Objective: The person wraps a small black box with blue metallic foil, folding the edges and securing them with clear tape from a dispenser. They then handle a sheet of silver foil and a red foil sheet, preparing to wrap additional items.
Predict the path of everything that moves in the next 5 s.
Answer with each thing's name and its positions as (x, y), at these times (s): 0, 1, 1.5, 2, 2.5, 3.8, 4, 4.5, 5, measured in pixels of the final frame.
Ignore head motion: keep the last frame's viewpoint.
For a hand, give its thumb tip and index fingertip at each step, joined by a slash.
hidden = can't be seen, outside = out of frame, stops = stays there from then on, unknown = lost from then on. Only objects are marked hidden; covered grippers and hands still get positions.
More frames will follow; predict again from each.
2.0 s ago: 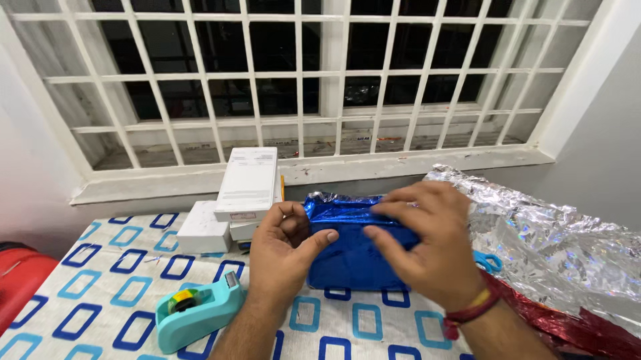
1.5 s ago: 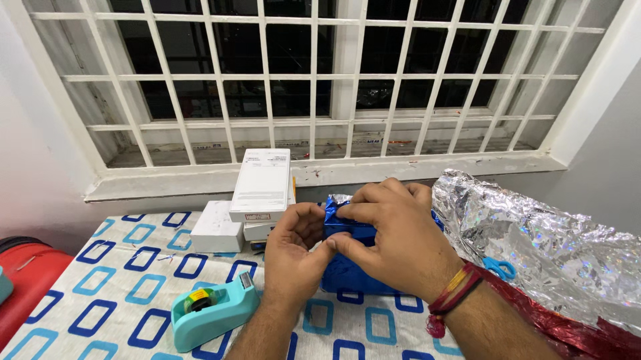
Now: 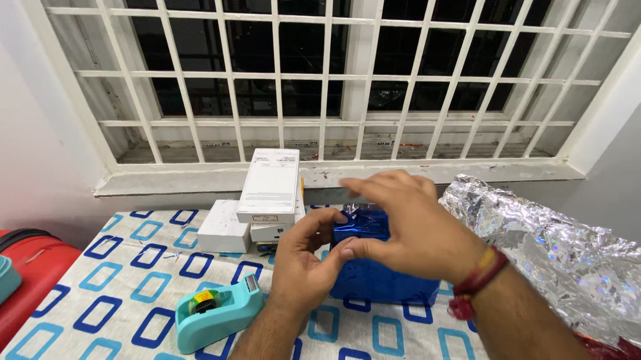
box wrapped in blue foil: (381, 268) (371, 257) (386, 260) (386, 260) (389, 257) (367, 268) (368, 279) stops
left hand: (353, 247)/(343, 218) (352, 245)/(346, 209) (358, 242)/(352, 224) (356, 240)/(351, 223) (354, 239)/(352, 225) (348, 242)/(348, 225) (347, 248)/(347, 228) (226, 277)/(222, 271) (245, 284)/(242, 284)
right hand: (345, 259)/(343, 183) (344, 253)/(342, 221) (396, 250)/(393, 224) (415, 250)/(409, 223) (430, 254)/(433, 237) (364, 242)/(360, 231) (364, 249)/(355, 232) stops

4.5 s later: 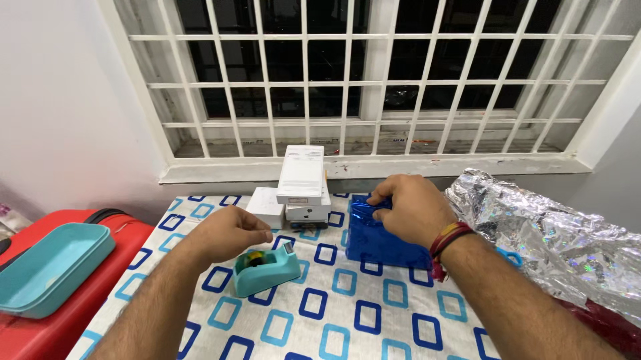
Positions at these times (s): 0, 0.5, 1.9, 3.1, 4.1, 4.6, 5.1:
left hand: (271, 238)/(267, 236) (285, 245)/(282, 247) (283, 245)/(284, 242) (300, 243)/(300, 242) (301, 248)/(301, 244) (308, 230)/(306, 230) (351, 199)/(361, 199)

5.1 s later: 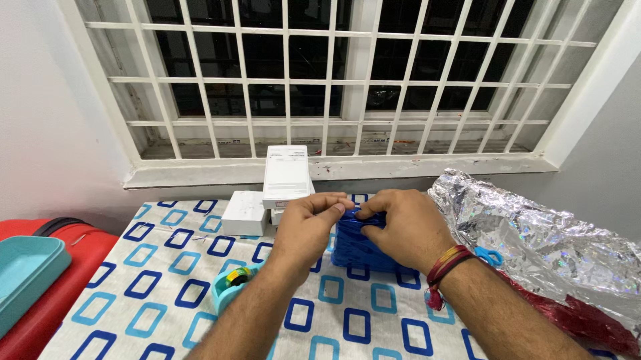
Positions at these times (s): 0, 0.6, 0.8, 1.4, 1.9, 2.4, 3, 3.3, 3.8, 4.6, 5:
box wrapped in blue foil: (363, 245) (362, 248) (361, 247) (359, 248) (359, 250) (360, 246) (370, 236) (380, 234) (380, 226) (384, 235) (385, 231)
left hand: (342, 207)/(351, 206) (343, 214)/(353, 216) (342, 213)/(352, 215) (341, 214)/(351, 212) (348, 210)/(345, 196) (342, 225)/(341, 200) (341, 230)/(340, 203) (340, 226)/(340, 189) (339, 229)/(345, 201) (381, 237)/(378, 227) (385, 240)/(382, 235)
right hand: (364, 232)/(360, 217) (362, 231)/(359, 214) (362, 230)/(358, 214) (352, 226)/(358, 213) (350, 229)/(357, 215) (353, 224)/(360, 208) (376, 240)/(386, 197) (402, 253)/(406, 210) (407, 245)/(416, 209) (396, 257)/(421, 212) (397, 254)/(406, 220)

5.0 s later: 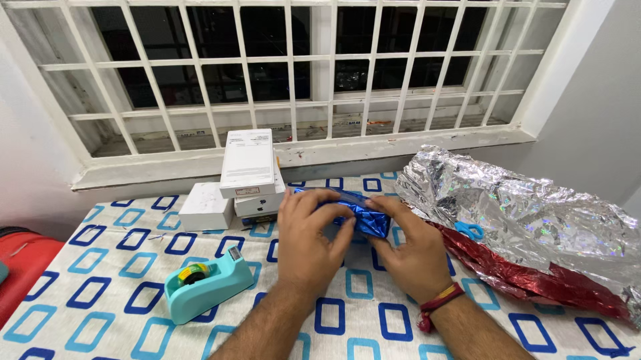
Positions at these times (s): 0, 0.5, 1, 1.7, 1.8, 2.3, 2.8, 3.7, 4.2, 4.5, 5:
box wrapped in blue foil: (356, 214) (350, 220) (344, 226) (319, 222) (319, 222) (319, 222) (319, 222) (319, 222) (319, 222) (319, 222) (343, 227)
teal tape dispenser: (208, 285) (208, 285) (208, 285) (216, 277) (214, 279) (220, 272) (216, 272) (219, 272) (226, 270) (216, 273) (206, 283)
left hand: (351, 222)/(348, 217) (346, 249)/(345, 221) (308, 239)/(324, 217) (206, 254)/(210, 251) (210, 258)/(212, 256) (210, 254)/(210, 251) (204, 250)/(209, 245) (218, 256)/(212, 261) (218, 255)/(211, 256) (205, 249)/(202, 246) (314, 256)/(308, 202)
right hand: (366, 236)/(372, 199) (359, 264)/(362, 225) (357, 257)/(365, 240) (263, 241)/(260, 238) (243, 242)/(240, 238) (220, 257)/(214, 248) (215, 245)/(224, 248) (244, 239)/(245, 246) (252, 252)/(253, 257) (328, 231)/(316, 229) (371, 252)/(376, 211)

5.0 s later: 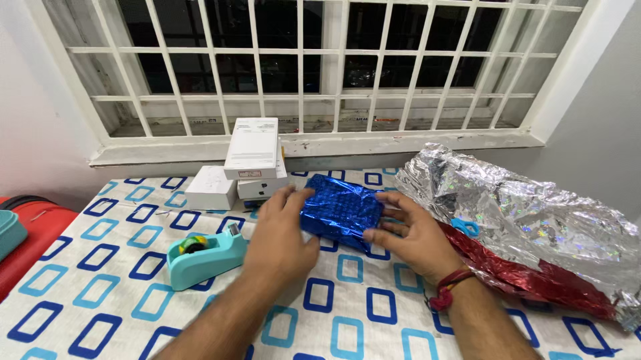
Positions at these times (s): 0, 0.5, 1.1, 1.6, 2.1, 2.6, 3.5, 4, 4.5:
box wrapped in blue foil: (340, 211) (343, 203) (350, 196) (361, 189) (357, 176) (367, 178) (377, 183) (369, 186) (362, 184)
left hand: (312, 240)/(309, 187) (313, 217)/(289, 169) (332, 211)/(308, 155) (348, 201)/(348, 186) (355, 200)/(339, 152) (360, 203)/(359, 188) (365, 211)/(373, 187) (355, 220)/(370, 194) (353, 220)/(367, 189)
right hand: (369, 240)/(376, 201) (387, 240)/(388, 180) (391, 209)/(405, 175) (385, 214)/(407, 171) (400, 204)/(392, 192) (407, 197)/(393, 190) (403, 199)/(387, 198) (394, 201)/(378, 200) (395, 200)/(377, 201)

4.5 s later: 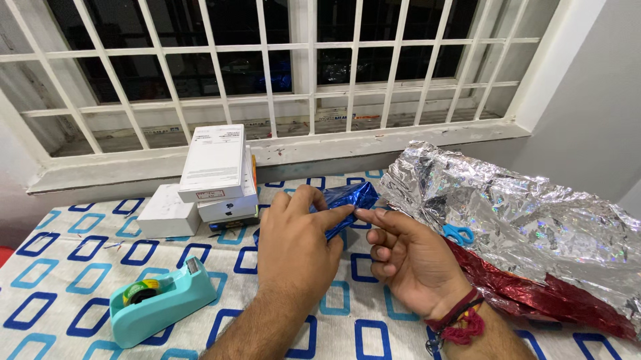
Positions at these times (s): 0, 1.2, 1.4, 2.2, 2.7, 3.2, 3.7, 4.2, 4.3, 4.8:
box wrapped in blue foil: (343, 205) (349, 215) (354, 216) (342, 211) (337, 206) (348, 198) (355, 188) (326, 157) (324, 158) (324, 165)
left hand: (337, 241)/(351, 205) (333, 239)/(347, 189) (336, 240)/(352, 193) (328, 232)/(337, 189) (323, 230)/(326, 180) (323, 217)/(277, 153) (315, 217)/(297, 194) (282, 206)/(281, 196) (282, 206)/(278, 196) (295, 210)/(288, 196)
right hand: (384, 213)/(363, 216) (384, 202)/(380, 210) (376, 212)/(382, 213) (370, 222)/(378, 199) (372, 222)/(379, 195) (368, 218)/(376, 202) (388, 203)/(386, 197) (347, 163)/(342, 169) (336, 165)/(340, 173) (376, 198)/(384, 174)

